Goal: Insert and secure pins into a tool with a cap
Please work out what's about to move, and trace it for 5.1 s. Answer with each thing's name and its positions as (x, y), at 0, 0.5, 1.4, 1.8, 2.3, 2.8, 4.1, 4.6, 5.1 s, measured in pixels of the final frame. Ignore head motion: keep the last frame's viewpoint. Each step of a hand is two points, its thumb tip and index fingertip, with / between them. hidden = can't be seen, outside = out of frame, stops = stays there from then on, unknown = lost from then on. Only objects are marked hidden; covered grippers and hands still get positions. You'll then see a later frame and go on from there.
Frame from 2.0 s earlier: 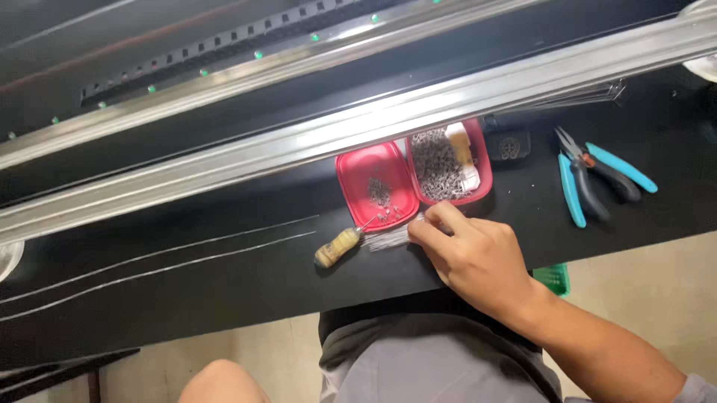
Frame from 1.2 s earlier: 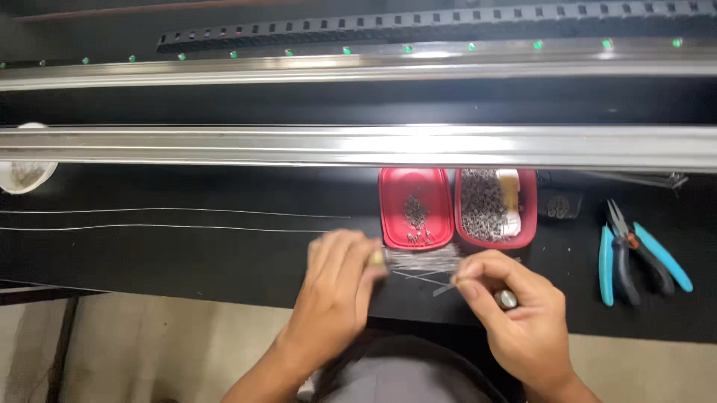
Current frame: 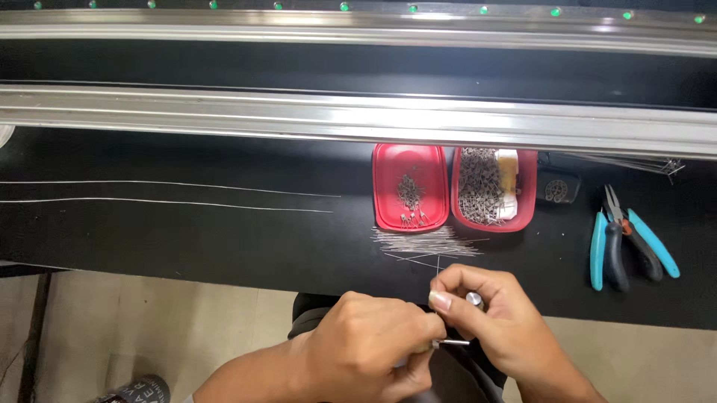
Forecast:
wooden-handled tool with metal rod: (431, 344) (394, 334) (429, 335) (436, 332) (427, 333) (419, 330) (395, 306) (397, 309) (407, 328)
short wooden cap with metal tip: (474, 300) (463, 331) (462, 333) (464, 326) (459, 326) (461, 323) (475, 295) (465, 296) (461, 277)
thin metal pin: (438, 282) (443, 308) (453, 370) (450, 359) (445, 345) (438, 323) hidden hidden hidden
thin metal pin: hidden hidden hidden hidden hidden hidden (449, 256) (431, 274) (420, 285)
left hand: (415, 340)/(433, 344) (404, 342)/(413, 328) (425, 351)/(437, 304) (426, 343)/(440, 335) (422, 349)/(437, 305) (417, 318)/(408, 325) (409, 325)/(409, 300) (414, 325)/(405, 300) (414, 339)/(431, 321)
right hand: (433, 296)/(440, 314) (471, 341)/(480, 333) (467, 330)/(467, 339) (487, 340)/(452, 325) (477, 326)/(478, 340) (469, 320)/(463, 326) (435, 287)/(437, 294) (423, 303)/(428, 308) (440, 284)/(430, 294)

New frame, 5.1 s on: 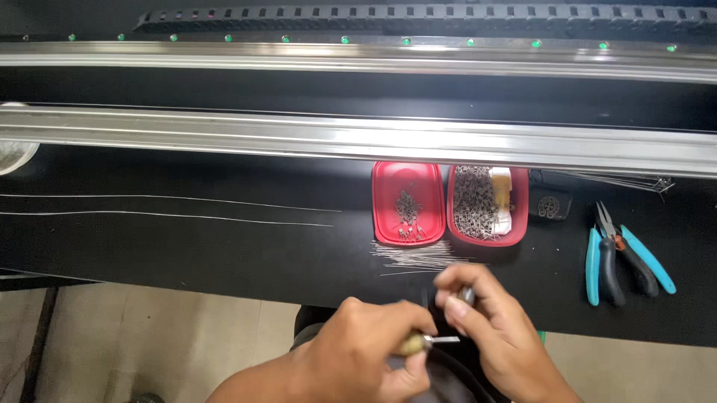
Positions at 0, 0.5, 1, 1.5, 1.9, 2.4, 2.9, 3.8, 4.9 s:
wooden-handled tool with metal rod: (412, 344) (400, 338) (420, 354) (410, 337) (414, 333) (402, 321) (364, 247) (397, 313) (400, 331)
short wooden cap with metal tip: (465, 296) (464, 341) (460, 345) (457, 337) (452, 328) (462, 314) (464, 311) (467, 306) (442, 330)
thin metal pin: (425, 302) (434, 337) (445, 376) (432, 321) (435, 341) (423, 319) hidden hidden hidden
thin metal pin: hidden hidden hidden hidden hidden hidden hidden (435, 279) (424, 344)
left hand: (419, 355)/(435, 338) (410, 354)/(417, 342) (416, 366)/(443, 354) (417, 352)/(424, 326) (414, 346)/(436, 322) (408, 333)/(408, 315) (369, 260)/(403, 230) (410, 332)/(405, 306) (408, 344)/(416, 332)
right hand: (444, 302)/(435, 312) (472, 347)/(458, 331) (474, 347)/(476, 362) (446, 340)/(443, 322) (464, 326)/(465, 345) (463, 328)/(460, 315) (437, 265)/(437, 255) (422, 307)/(424, 315) (446, 340)/(434, 312)

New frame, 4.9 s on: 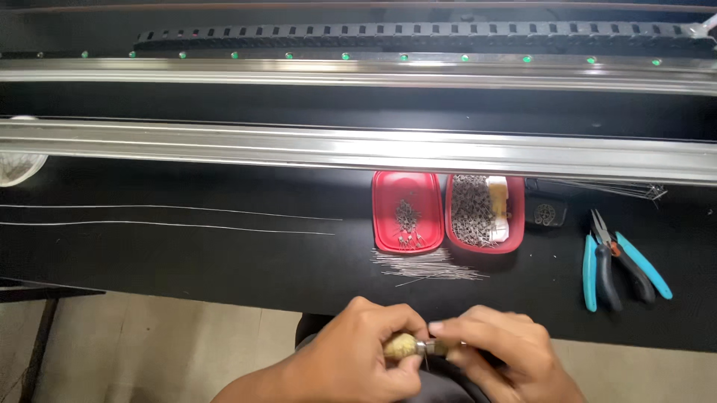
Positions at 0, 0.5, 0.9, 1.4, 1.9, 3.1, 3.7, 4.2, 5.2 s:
wooden-handled tool with metal rod: (402, 347) (413, 346) (419, 348) (415, 343) (417, 339) (407, 325) (419, 353) (405, 342) (416, 355)
short wooden cap with metal tip: (445, 346) (456, 348) (454, 343) (457, 344) (457, 333) (496, 320) (477, 318) (461, 342) (455, 355)
thin metal pin: (427, 360) (439, 374) (438, 370) (435, 333) (434, 334) hidden hidden hidden hidden
thin metal pin: hidden hidden hidden hidden hidden (447, 318) (445, 296) (431, 357) (439, 368)
left hand: (410, 360)/(419, 348) (422, 366)/(430, 350) (422, 364)/(441, 331) (421, 363)/(424, 324) (415, 339)/(411, 334) (415, 341)/(418, 320) (423, 364)/(436, 345) (409, 363)/(422, 344) (418, 365)/(424, 327)
right hand: (450, 356)/(437, 328) (446, 347)/(447, 336) (470, 336)/(464, 359) (448, 349)/(450, 328) (459, 323)/(458, 343) (461, 304)/(458, 311) (443, 311)/(449, 327) (474, 351)/(473, 341) (452, 348)/(449, 343)

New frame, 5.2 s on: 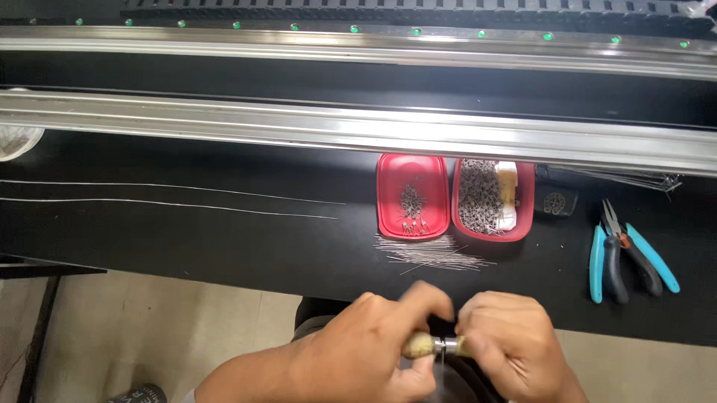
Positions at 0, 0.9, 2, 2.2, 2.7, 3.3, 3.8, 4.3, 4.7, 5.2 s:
wooden-handled tool with metal rod: (419, 345) (410, 329) (410, 320) (413, 322) (417, 333) (408, 332) (417, 334) (424, 337) (415, 330) (399, 303)
short wooden cap with metal tip: (459, 346) (483, 323) (491, 309) (485, 316) (472, 324) (453, 336) (460, 335) (463, 332) (460, 326) (510, 306)
thin metal pin: hidden hidden (452, 292) (453, 285) (432, 288) (431, 347) hidden hidden hidden hidden
left hand: (420, 356)/(427, 317) (412, 338)/(417, 318) (422, 339)/(421, 314) (429, 342)/(424, 315) (421, 343)/(440, 326) (417, 350)/(425, 333) (418, 349)/(441, 337) (428, 343)/(436, 343) (419, 344)/(433, 339) (403, 316)/(419, 286)
right hand: (456, 339)/(453, 334) (476, 334)/(474, 318) (451, 299)/(451, 307) (445, 303)/(445, 314) (440, 306)/(444, 325) (463, 341)/(445, 327) (451, 348)/(456, 299) (489, 335)/(460, 328) (452, 338)/(457, 311) (503, 308)/(507, 290)

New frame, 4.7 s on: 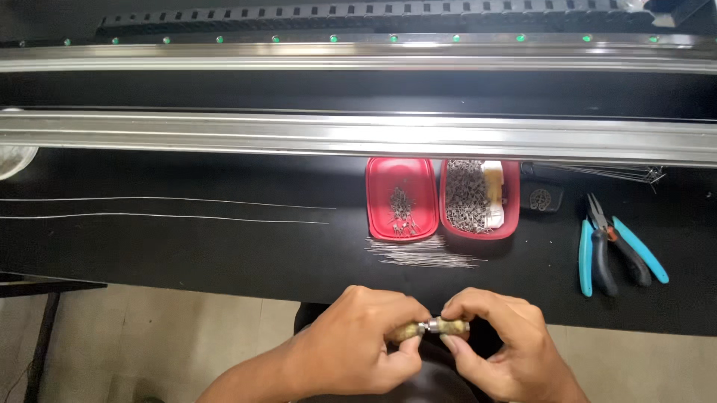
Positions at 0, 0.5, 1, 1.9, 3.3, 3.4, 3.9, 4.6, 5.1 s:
wooden-handled tool with metal rod: (406, 331) (389, 305) (369, 279) (408, 336) (406, 335) (409, 336) (407, 333) (387, 312) (359, 257)
short wooden cap with metal tip: (450, 327) (497, 304) (487, 306) (471, 309) (450, 335) (450, 329) (448, 332) (495, 298) (493, 302)
thin metal pin: hidden hidden hidden (435, 299) (426, 315) (432, 360) (427, 326) hidden hidden
left hand: (410, 345)/(423, 339) (393, 318)/(407, 287) (377, 284)/(376, 265) (413, 356)/(416, 327) (415, 352)/(424, 319) (414, 346)/(431, 319) (411, 352)/(418, 316) (389, 328)/(402, 303) (365, 266)/(388, 218)
right hand: (443, 338)/(447, 312) (490, 307)/(494, 289) (443, 262)/(444, 254) (430, 306)/(434, 320) (438, 334)/(439, 316) (464, 332)/(458, 344) (441, 332)/(441, 322) (485, 315)/(489, 299) (434, 271)/(435, 262)

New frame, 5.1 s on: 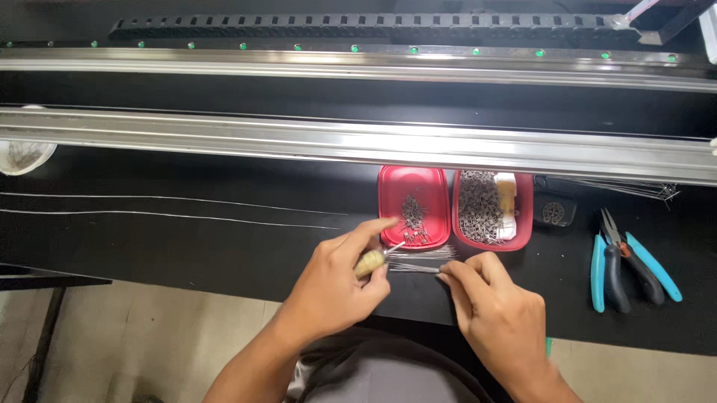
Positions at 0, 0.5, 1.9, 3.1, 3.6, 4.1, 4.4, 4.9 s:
wooden-handled tool with metal rod: (371, 261) (400, 320) (409, 344) (432, 345) (436, 344) (428, 343) (415, 343) (418, 352)
short wooden cap with metal tip: (505, 309) (503, 313) (489, 343) (465, 342) (467, 340) (489, 332) (523, 309) (513, 351)
thin metal pin: (419, 269) (456, 314) hidden (453, 324) (449, 356) (456, 341) (462, 340) (470, 346)
left hand: (376, 270)/(401, 223) (413, 333)/(411, 313) (415, 363)/(427, 337) (420, 352)/(423, 354) (424, 358)/(446, 337) (429, 357)/(438, 329) (443, 357)/(456, 331) (450, 364)/(468, 334)
right hand: (444, 277)/(446, 268) (476, 300)/(470, 298) (485, 361)/(471, 351) (479, 340)/(449, 329) (485, 339)/(481, 356) (488, 330)/(486, 339) (524, 325)/(510, 305) (470, 354)/(469, 346)

